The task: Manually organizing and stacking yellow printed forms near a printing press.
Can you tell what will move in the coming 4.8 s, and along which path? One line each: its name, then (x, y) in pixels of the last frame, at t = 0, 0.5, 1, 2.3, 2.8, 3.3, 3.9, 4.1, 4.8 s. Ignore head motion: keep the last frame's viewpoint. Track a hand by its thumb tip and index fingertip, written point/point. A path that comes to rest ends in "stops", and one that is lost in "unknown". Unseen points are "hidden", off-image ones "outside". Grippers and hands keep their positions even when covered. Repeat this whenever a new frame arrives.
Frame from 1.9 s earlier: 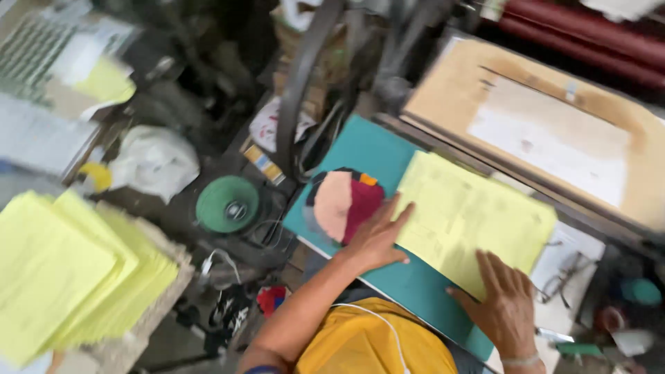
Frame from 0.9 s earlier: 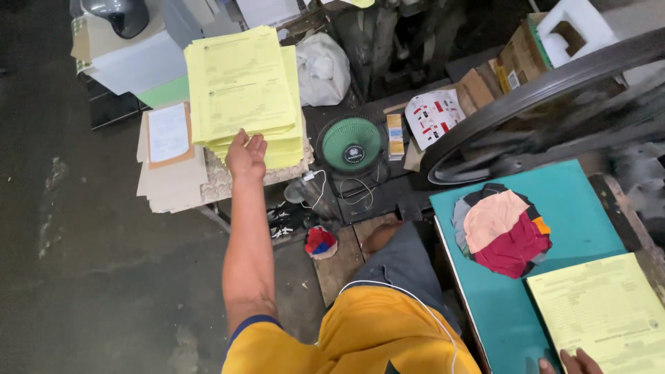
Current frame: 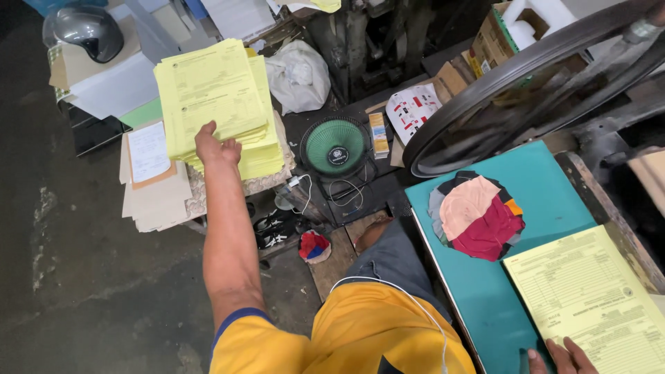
thick stack of yellow forms: (210, 96) (213, 89) (209, 90) outside hidden outside outside outside outside
left hand: (212, 122)/(216, 124) (214, 113)/(215, 118) (194, 111)/(206, 116) outside outside outside outside outside outside
right hand: (538, 348)/(559, 342) (536, 353)/(556, 346) (537, 354)/(557, 347) outside outside outside outside outside outside

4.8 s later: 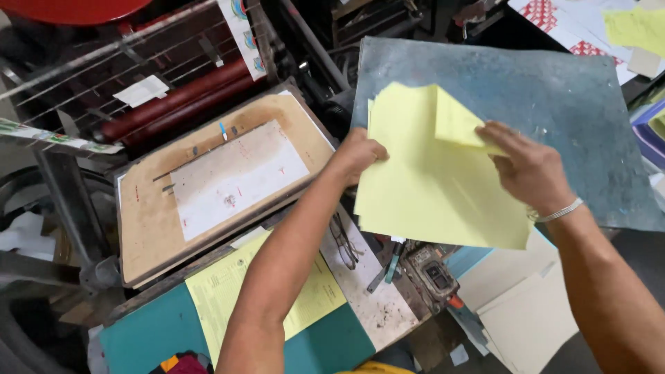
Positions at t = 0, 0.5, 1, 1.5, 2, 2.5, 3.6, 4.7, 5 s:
thick stack of yellow forms: (442, 171) (456, 153) (450, 154) (453, 156) (456, 159) (494, 103) (492, 118) (502, 116) (479, 145)
left hand: (389, 154)/(395, 146) (394, 142)/(394, 135) (383, 135)/(379, 127) (389, 139)/(388, 132) (390, 135)/(385, 132) (410, 123)/(403, 93) (413, 133)/(385, 87) (408, 164)/(401, 125) (399, 172)/(400, 143)
right hand: (494, 150)/(496, 117) (506, 137)/(514, 125) (496, 141)/(513, 143) (494, 142)/(506, 144) (505, 144)/(505, 143) (552, 131)/(559, 109) (540, 144)/(558, 118) (544, 146)/(549, 129) (535, 138)/(529, 124)

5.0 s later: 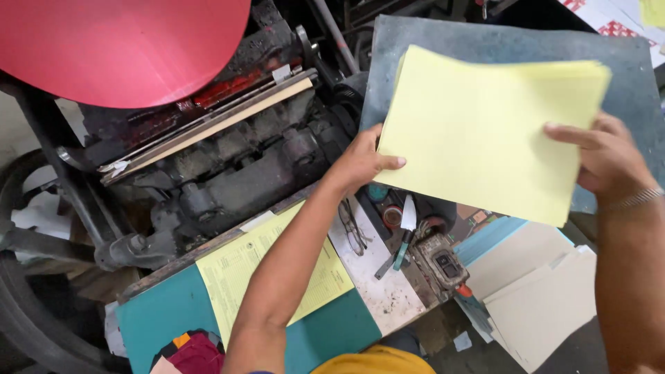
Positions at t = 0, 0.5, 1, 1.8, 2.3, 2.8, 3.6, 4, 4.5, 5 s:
thick stack of yellow forms: (488, 135) (464, 156) (469, 169) (526, 100) (519, 111) (515, 116) (525, 103) (512, 104) (460, 145) (440, 175)
left hand: (405, 162)/(406, 132) (398, 152)/(403, 137) (405, 143)/(410, 125) (420, 102)/(425, 88) (436, 116)/(414, 51) (415, 99)/(438, 58) (430, 109)/(422, 72) (409, 132)/(402, 100) (399, 149)/(398, 136) (391, 150)/(397, 144)
right hand: (548, 129)/(542, 114) (514, 140)/(520, 116) (520, 147)/(520, 144) (613, 111)/(616, 94) (588, 128)/(614, 99) (574, 136)/(627, 84) (576, 136)/(598, 119) (547, 144)/(566, 127) (518, 153)/(517, 125) (505, 157)/(501, 120)

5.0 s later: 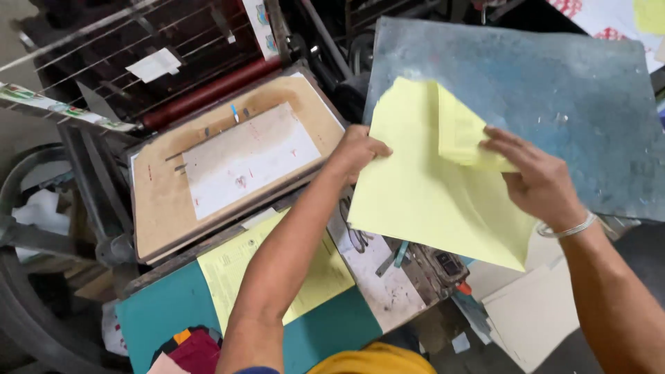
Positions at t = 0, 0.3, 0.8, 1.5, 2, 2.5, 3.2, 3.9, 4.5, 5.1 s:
thick stack of yellow forms: (442, 177) (450, 183) (467, 156) (466, 161) (509, 107) (515, 108) (506, 125) (514, 120) (513, 97) (441, 138)
left hand: (392, 152)/(398, 145) (399, 146)/(404, 141) (399, 133)/(401, 127) (403, 139)/(401, 132) (418, 103)/(423, 84) (422, 112)/(412, 81) (422, 123)/(426, 73) (426, 126)/(418, 90) (332, 74)/(360, 70) (410, 165)/(416, 159)
right hand: (506, 159)/(502, 121) (512, 155)/(512, 120) (519, 151)/(523, 135) (508, 148)/(524, 155) (574, 126)/(576, 113) (580, 138)/(595, 119) (575, 137)/(603, 89) (537, 151)/(554, 117) (534, 156)/(537, 129) (561, 155)/(489, 146)

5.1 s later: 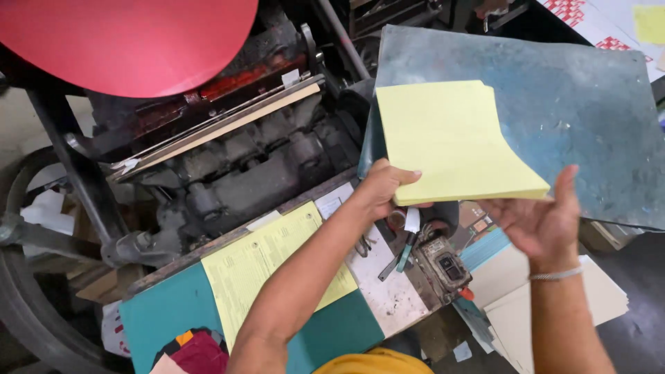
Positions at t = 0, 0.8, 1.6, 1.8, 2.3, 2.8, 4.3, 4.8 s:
thick stack of yellow forms: (452, 143) (469, 164) (462, 184) (469, 178) (527, 95) (529, 102) (469, 172) (475, 184)
left hand: (419, 170)/(425, 164) (427, 180)/(437, 152) (440, 166)/(429, 137) (431, 159)/(428, 150) (457, 117)/(432, 67) (433, 131)/(420, 93) (401, 154)/(409, 142) (415, 161)/(409, 130)
right hand: (574, 165)/(500, 154) (504, 124)/(508, 105) (473, 160)/(502, 167) (497, 158)/(503, 159) (584, 114)/(572, 105) (544, 132)/(550, 124) (524, 151)/(522, 144) (516, 157)/(524, 167)

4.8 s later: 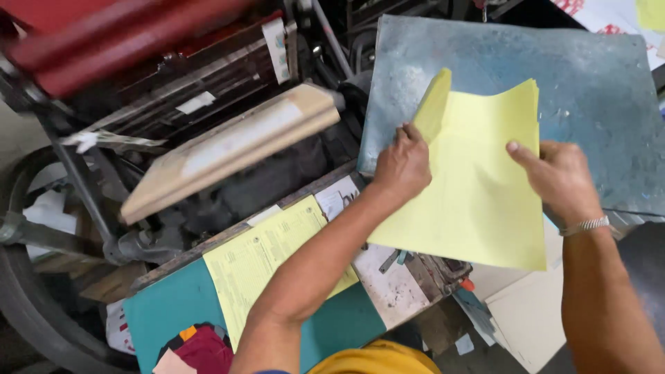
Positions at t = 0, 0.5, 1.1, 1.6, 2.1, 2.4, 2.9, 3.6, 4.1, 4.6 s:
thick stack of yellow forms: (473, 177) (510, 109) (513, 122) (505, 121) (512, 117) (508, 117) (468, 157) (457, 178) (467, 176) (504, 119)
left hand: (412, 156)/(405, 125) (415, 114)/(421, 105) (438, 129)/(407, 49) (422, 133)/(403, 93) (432, 129)/(421, 92) (411, 153)/(398, 116) (400, 157)/(407, 134) (399, 156)/(399, 145) (415, 144)/(403, 135) (421, 117)/(405, 69)
right hand: (512, 148)/(521, 158) (587, 130)/(577, 128) (565, 130)/(617, 82) (543, 137)/(576, 98) (560, 131)/(576, 114) (542, 151)/(546, 137) (524, 129)/(514, 116) (534, 162)/(532, 176) (520, 151)/(521, 153) (568, 147)/(582, 113)

